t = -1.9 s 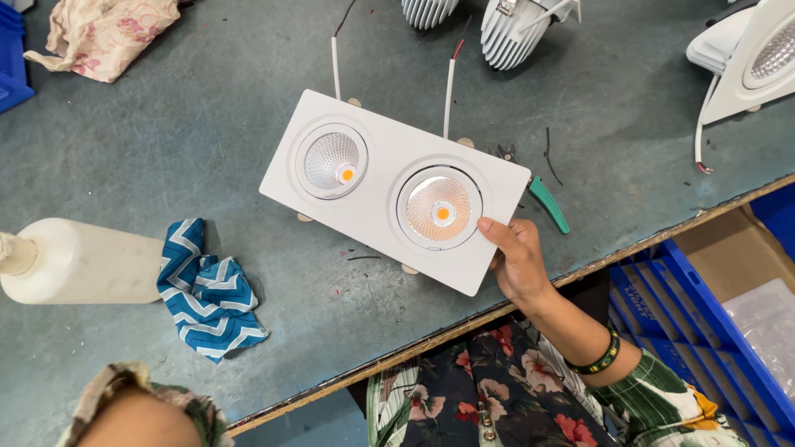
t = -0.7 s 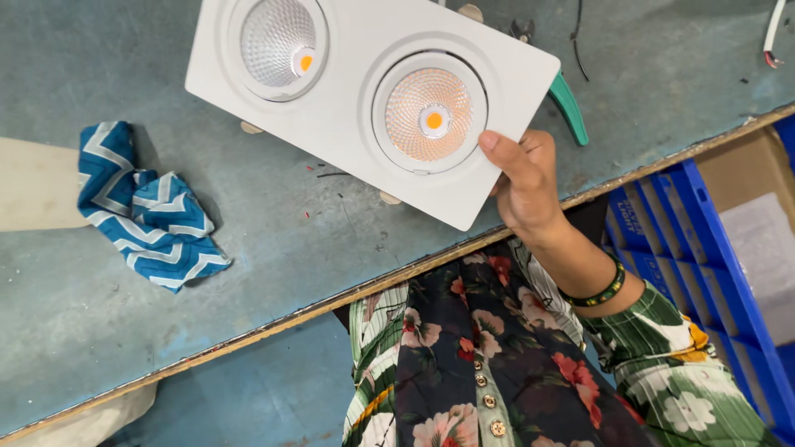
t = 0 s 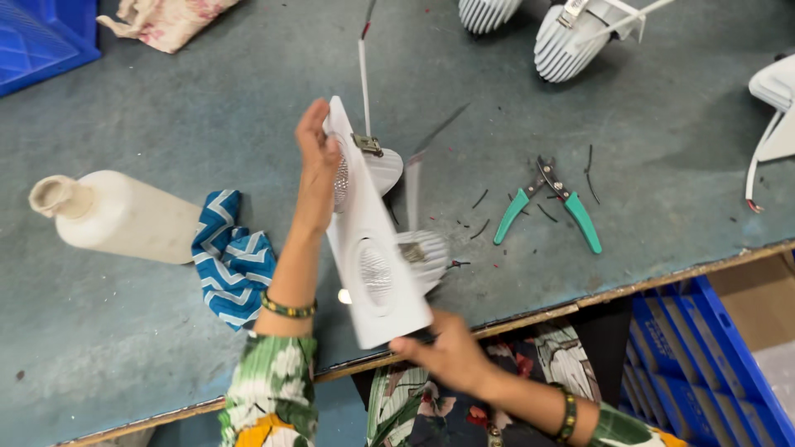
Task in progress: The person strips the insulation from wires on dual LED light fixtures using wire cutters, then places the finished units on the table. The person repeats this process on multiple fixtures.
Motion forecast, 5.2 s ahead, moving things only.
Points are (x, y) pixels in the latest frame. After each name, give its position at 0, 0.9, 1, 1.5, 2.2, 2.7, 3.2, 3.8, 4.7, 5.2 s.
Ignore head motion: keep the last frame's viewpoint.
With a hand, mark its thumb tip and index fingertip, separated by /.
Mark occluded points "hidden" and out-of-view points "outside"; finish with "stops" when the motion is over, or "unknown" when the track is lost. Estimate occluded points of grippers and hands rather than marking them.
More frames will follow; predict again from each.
white dual LED light fixture: (373, 226) (346, 213) (346, 213) (325, 183) (319, 182) stops
green-handled wire cutters: (550, 199) (550, 199) (550, 199) (550, 199) (521, 207) (561, 202) (491, 231) (429, 228) (425, 233) (422, 238)
left hand: (316, 138)/(311, 103) (453, 311)/(475, 291) (452, 288)/(469, 278) (440, 213)/(452, 201) (457, 227)/(457, 215) (447, 234)/(462, 213) (447, 226)/(455, 204) (455, 235)/(458, 216) stops
right hand: (401, 341)/(396, 316) (419, 360)/(402, 319) (418, 356)/(403, 315) (511, 232)/(561, 187) (544, 254)/(574, 196) (589, 237)/(643, 178) (511, 258)/(554, 194) (485, 259)/(495, 208) (485, 257)/(493, 209) (484, 262)/(488, 213)

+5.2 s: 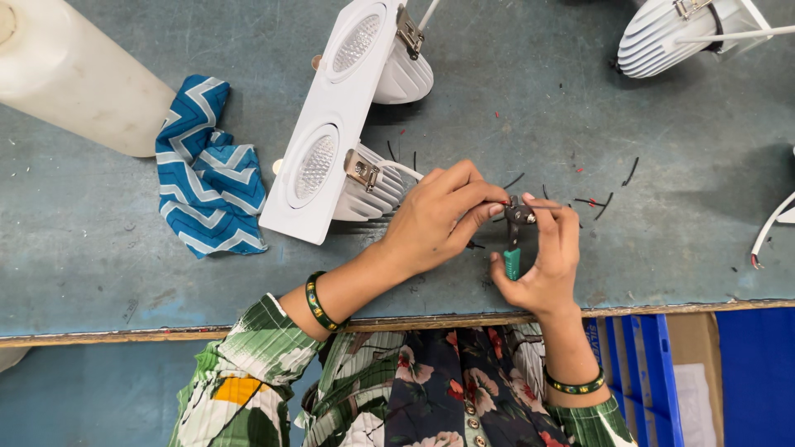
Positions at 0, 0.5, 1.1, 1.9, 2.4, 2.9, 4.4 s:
white dual LED light fixture: (345, 114) (345, 114) (345, 114) (345, 114) (345, 114) (345, 114) (304, 70)
green-handled wire cutters: (515, 230) (516, 233) (518, 232) (516, 234) (517, 236) (516, 235) (562, 210)
left hand: (496, 212)/(503, 198) (493, 212)/(502, 200) (496, 220)/(499, 207) (496, 222)/(497, 208) (496, 223)/(496, 211) (495, 223)/(496, 209) (470, 60)/outside
right hand: (499, 250)/(528, 202) (500, 253)/(525, 215) (497, 255)/(532, 200) (495, 255)/(530, 205) (497, 252)/(527, 211) (494, 253)/(525, 209) (523, 240)/(570, 188)

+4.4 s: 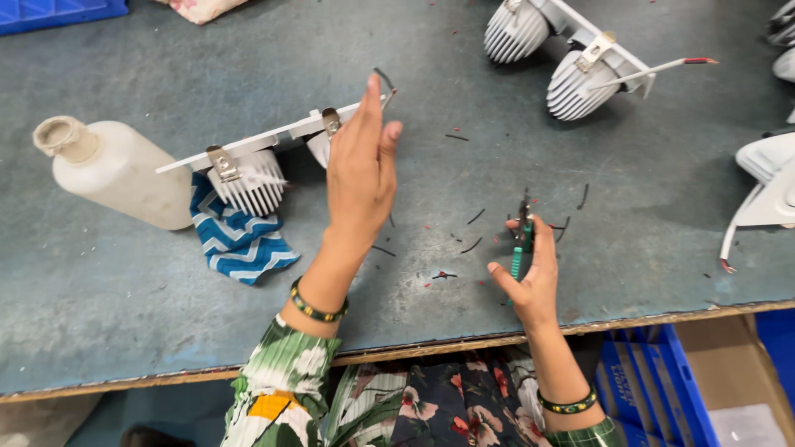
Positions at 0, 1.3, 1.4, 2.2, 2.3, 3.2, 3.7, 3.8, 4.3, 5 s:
white dual LED light fixture: (283, 149) (314, 160) stops
green-handled wire cutters: (522, 236) (492, 260) (489, 260) (487, 262) stops
left hand: (396, 126)/(375, 82) (460, 240)/(460, 236) (461, 242)/(461, 237) (459, 249)/(459, 243) stops
right hand: (492, 267)/(526, 216) (470, 285)/(500, 223) (470, 286)/(499, 223) (469, 283)/(504, 223) (469, 284)/(504, 224) (471, 285)/(497, 238) (468, 287)/(495, 232) (468, 288)/(494, 233) (467, 286)/(486, 242) (468, 293)/(491, 232)

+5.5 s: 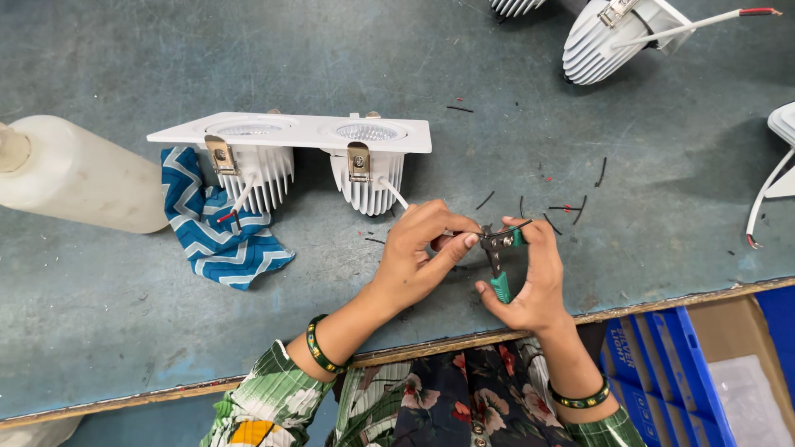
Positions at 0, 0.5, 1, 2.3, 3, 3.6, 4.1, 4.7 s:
left hand: (474, 241)/(472, 233) (474, 240)/(472, 234) (474, 241)/(474, 233) (469, 245)/(470, 235) (468, 245)/(470, 237) (470, 249)/(472, 239) (467, 258)/(468, 246) (464, 258)/(466, 248)
right hand: (480, 280)/(512, 223) (483, 273)/(510, 235) (478, 280)/(510, 221) (481, 285)/(501, 238) (478, 278)/(501, 242) (478, 289)/(504, 231) (481, 292)/(502, 233) (484, 293)/(501, 250)

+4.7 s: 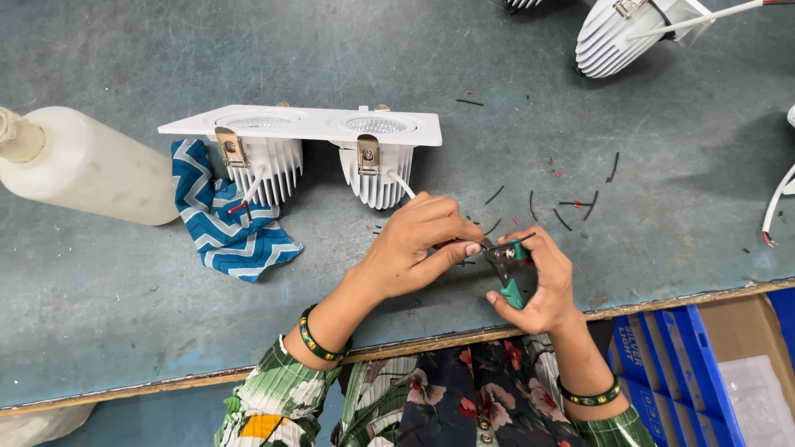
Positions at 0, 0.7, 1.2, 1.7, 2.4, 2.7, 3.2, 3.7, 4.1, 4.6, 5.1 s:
green-handled wire cutters: (506, 264) (503, 257) (556, 249) (556, 253) (528, 266) (537, 263) (549, 256) (553, 243) (525, 255) (510, 256) (509, 256)
left hand: (473, 253)/(475, 243) (471, 241)/(479, 239) (486, 251)/(489, 240) (487, 250)/(489, 238) (483, 243)/(483, 231) (482, 237)/(478, 234) (483, 236)/(482, 231) (487, 234)/(486, 223) (475, 224)/(473, 212) (487, 238)/(483, 226) (485, 239)/(483, 228)
right hand: (491, 288)/(510, 245) (491, 285)/(512, 226) (523, 296)/(523, 223) (536, 304)/(521, 228) (515, 308)/(505, 232) (519, 309)/(508, 233) (531, 305)/(516, 229) (541, 302)/(520, 225) (508, 306)/(501, 231) (487, 294)/(508, 225) (484, 284)/(518, 228)

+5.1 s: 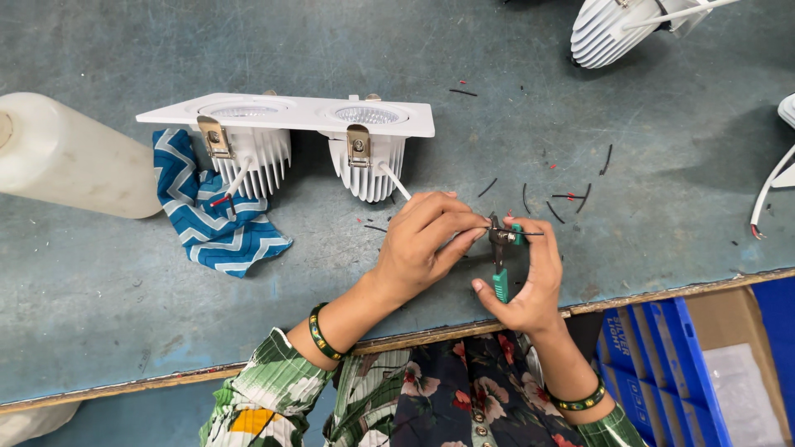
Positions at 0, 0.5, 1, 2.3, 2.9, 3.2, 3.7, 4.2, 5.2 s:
green-handled wire cutters: (502, 250) (501, 251) (555, 233) (527, 252) (523, 237) (508, 212) (495, 208) (497, 212) (500, 227)
left hand: (479, 233)/(477, 221) (478, 233)/(479, 222) (478, 236)/(484, 219) (474, 223)/(470, 210) (473, 214)/(470, 201) (459, 198)/(453, 184) (454, 196)/(457, 182) (456, 198)/(459, 184) (461, 212)/(460, 202)
right hand: (477, 278)/(511, 221) (478, 277)/(508, 228) (517, 270)/(539, 202) (499, 285)/(520, 215) (492, 271)/(518, 206) (485, 245)/(517, 186) (473, 230)/(503, 176) (479, 221)/(506, 185) (482, 244)/(493, 213)

